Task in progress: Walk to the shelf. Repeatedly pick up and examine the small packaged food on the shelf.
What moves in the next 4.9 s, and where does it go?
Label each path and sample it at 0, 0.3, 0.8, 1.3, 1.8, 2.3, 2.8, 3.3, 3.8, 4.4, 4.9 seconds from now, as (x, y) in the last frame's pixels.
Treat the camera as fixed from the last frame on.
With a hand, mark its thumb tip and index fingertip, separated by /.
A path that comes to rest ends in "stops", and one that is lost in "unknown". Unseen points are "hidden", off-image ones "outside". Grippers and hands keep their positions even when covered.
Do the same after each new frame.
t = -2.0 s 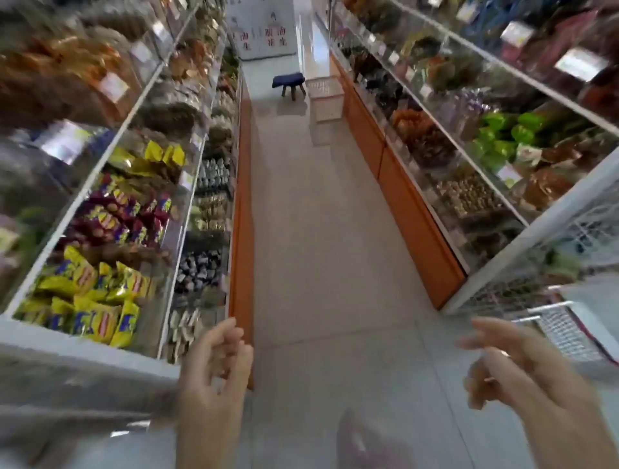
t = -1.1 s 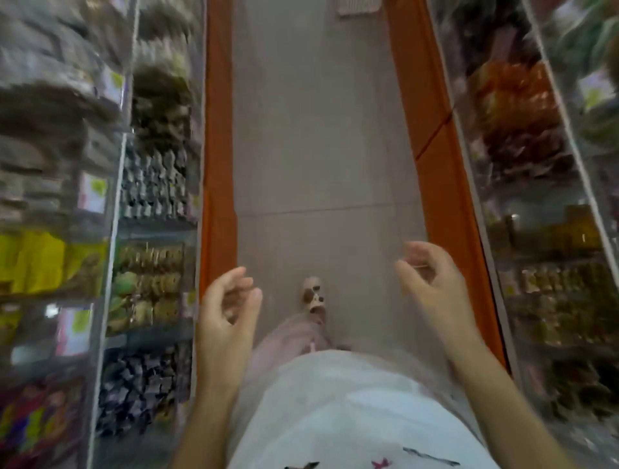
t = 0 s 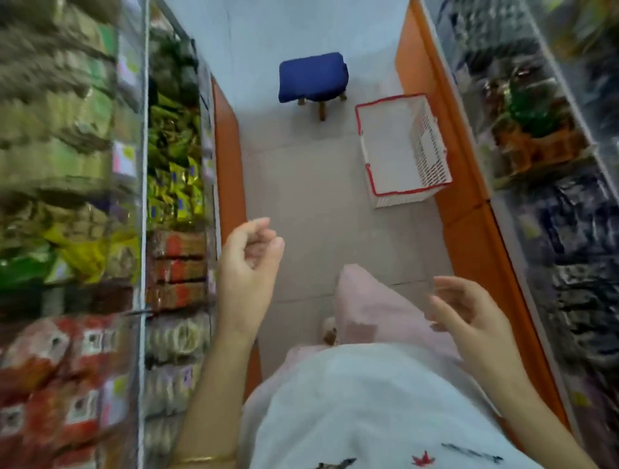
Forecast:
left hand: (276, 239)/(270, 219) (270, 39)/(266, 25) outside outside outside outside outside outside outside outside outside
right hand: (427, 300)/(429, 280) (387, 84)/(391, 71) outside outside outside outside outside outside outside outside outside

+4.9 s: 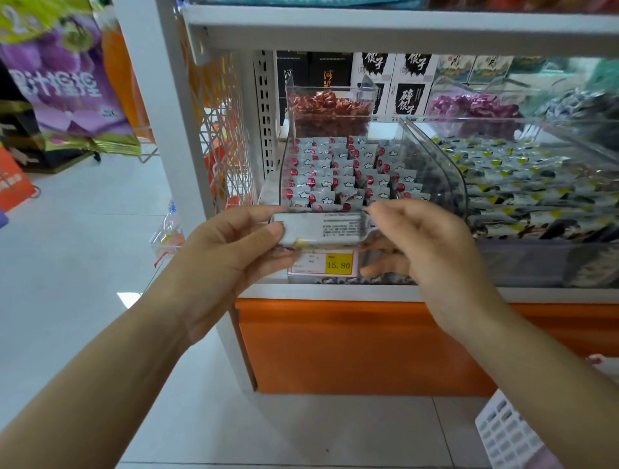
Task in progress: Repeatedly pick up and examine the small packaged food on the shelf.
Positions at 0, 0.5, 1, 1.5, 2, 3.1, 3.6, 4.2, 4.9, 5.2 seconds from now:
small cartoon-printed snack packet: (320, 229) (336, 249) (320, 262) (313, 228) (324, 198) hidden hidden hidden hidden hidden
small cartoon-printed snack packet: hidden hidden hidden hidden hidden (344, 197) (339, 213) (348, 210) (338, 226) (336, 236)
left hand: (282, 229)/(297, 216) (316, 251)/(323, 223) (297, 234)/(301, 252) (287, 223)/(300, 207) (308, 256)/(281, 172) (298, 194)/(292, 177) (290, 207)/(299, 216) (295, 226)/(302, 198) (307, 230)/(315, 210) (319, 240)/(323, 201)
right hand: (370, 209)/(355, 214) (361, 219)/(356, 231) (343, 231)/(337, 242) (344, 235)/(341, 197) (317, 186)/(324, 165) (389, 169)/(387, 176) (388, 229)/(379, 205) (398, 217)/(403, 209) (378, 223)/(382, 211) (364, 220)/(363, 210)

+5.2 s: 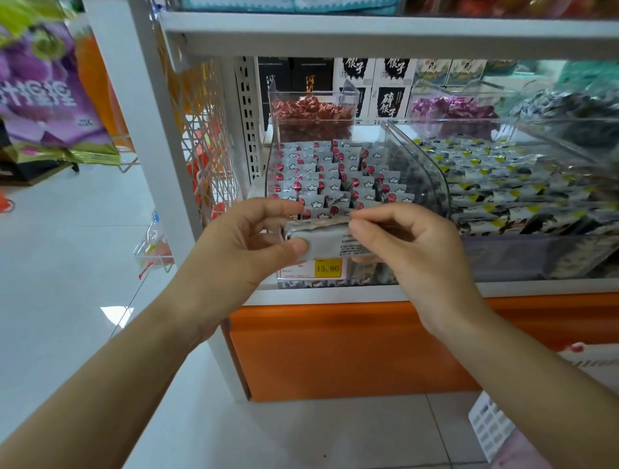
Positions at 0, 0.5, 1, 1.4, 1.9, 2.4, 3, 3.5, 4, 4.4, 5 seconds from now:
small cartoon-printed snack packet: (324, 239) (319, 257) (318, 259) (313, 234) (338, 179) (291, 189) hidden hidden hidden hidden hidden
small cartoon-printed snack packet: hidden hidden hidden hidden hidden hidden (285, 199) (328, 179) (328, 211) (310, 215) (329, 225)
left hand: (307, 244)/(310, 205) (300, 233)/(305, 241) (292, 232)/(302, 243) (288, 229)/(297, 223) (294, 229)/(286, 200) (280, 220)/(280, 221) (262, 211)/(269, 191) (280, 197)/(268, 168) (268, 212)/(274, 220) (254, 210)/(259, 214) (276, 225)/(279, 216)
right hand: (351, 222)/(349, 212) (339, 227)/(337, 243) (348, 230)/(343, 242) (353, 222)/(339, 219) (356, 168)/(365, 157) (276, 194)/(284, 184) (275, 201)/(280, 195) (380, 161)/(381, 165) (389, 207)/(376, 205) (371, 230)/(363, 212) (377, 200)/(369, 215)

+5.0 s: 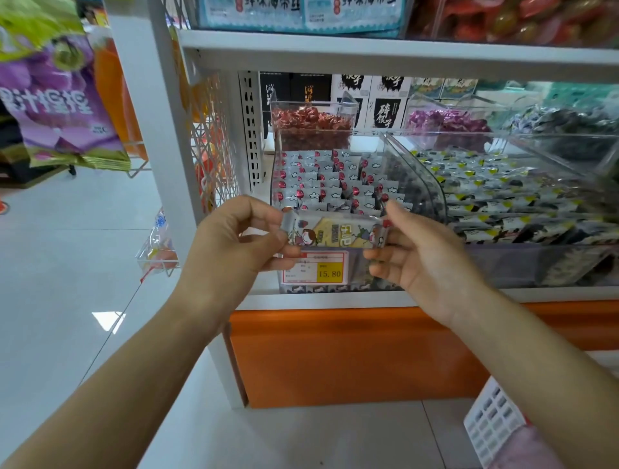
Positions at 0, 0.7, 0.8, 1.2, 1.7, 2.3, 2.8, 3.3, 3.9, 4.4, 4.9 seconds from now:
small cartoon-printed snack packet: (335, 232) (335, 241) (340, 245) (333, 252) (324, 250) (325, 253) (333, 175) (286, 208) (287, 206) hidden hidden
small cartoon-printed snack packet: hidden hidden hidden hidden hidden hidden hidden hidden (290, 187) (331, 211) (326, 218)
left hand: (281, 231)/(285, 223) (294, 223)/(309, 227) (306, 232)/(306, 231) (292, 237)/(299, 245) (289, 218)/(288, 231) (311, 239)/(309, 233) (288, 216)/(261, 178) (311, 255)/(281, 188) (308, 248)/(284, 198) (289, 204)/(283, 190) (273, 206)/(283, 211)
right hand: (378, 209)/(371, 223) (362, 228)/(359, 231) (363, 224)/(362, 237) (358, 226)/(357, 241) (351, 234)/(352, 246) (359, 235)/(344, 243) (348, 171)/(356, 156) (280, 203)/(290, 209) (277, 173)/(280, 174) (380, 192)/(376, 196) (371, 234)/(370, 211)

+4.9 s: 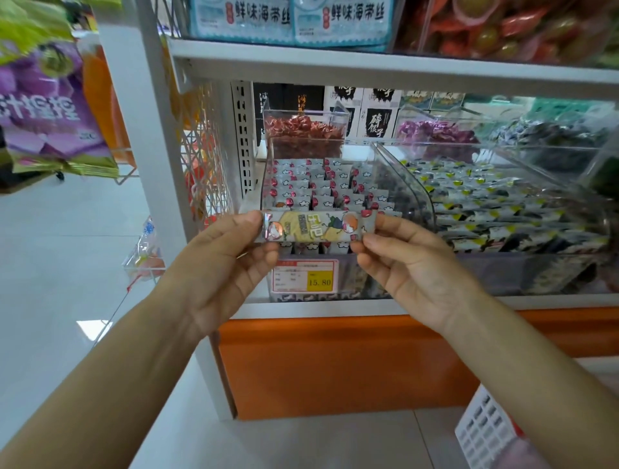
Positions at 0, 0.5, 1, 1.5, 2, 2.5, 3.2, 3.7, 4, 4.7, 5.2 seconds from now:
small cartoon-printed snack packet: (315, 226) (324, 225) (325, 221) (321, 231) (334, 250) (321, 274) (322, 270) (316, 218) (306, 170) hidden hidden
small cartoon-printed snack packet: hidden hidden hidden hidden hidden hidden hidden hidden hidden (280, 177) (303, 149)
left hand: (262, 214)/(272, 220) (270, 214)/(277, 242) (280, 233)/(285, 242) (291, 227)/(280, 221) (314, 256)/(307, 231) (300, 250)/(292, 277) (300, 261)/(309, 247) (274, 184)/(283, 221) (294, 227)/(257, 172) (303, 229)/(261, 169) (293, 216)/(255, 163)
right hand: (360, 243)/(359, 220) (369, 225)/(372, 223) (375, 223)/(378, 215) (367, 221)/(357, 217) (353, 231)/(356, 240) (338, 241)/(342, 253) (357, 255)/(343, 262) (347, 218)/(336, 200) (312, 156)/(324, 149) (279, 171)/(278, 173) (330, 125)/(331, 128)

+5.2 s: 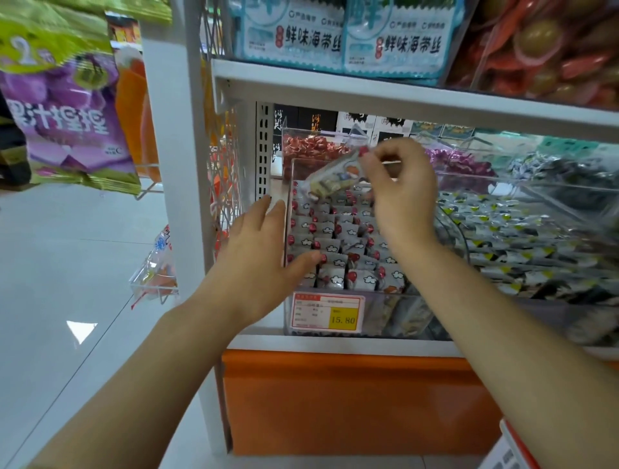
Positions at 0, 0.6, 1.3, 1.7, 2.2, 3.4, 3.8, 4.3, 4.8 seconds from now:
small cartoon-printed snack packet: (335, 177) (377, 260) (369, 259) (373, 259) (381, 282) (372, 297) (376, 257) (408, 237) (403, 233)
left hand: (321, 247)/(281, 187) (335, 254)/(341, 264) (315, 249)/(332, 258) (329, 260)/(332, 253) (346, 288)/(357, 240) (354, 292)/(365, 263) (346, 241)/(346, 226) (332, 218)/(321, 206) (326, 221)/(306, 225)
right hand: (365, 154)/(366, 158) (427, 257)/(423, 259) (422, 268)/(424, 252) (423, 249)/(418, 259) (405, 264)/(398, 272) (401, 275)/(387, 286) (404, 267)/(396, 232) (425, 228)/(427, 219) (422, 223)/(428, 214)

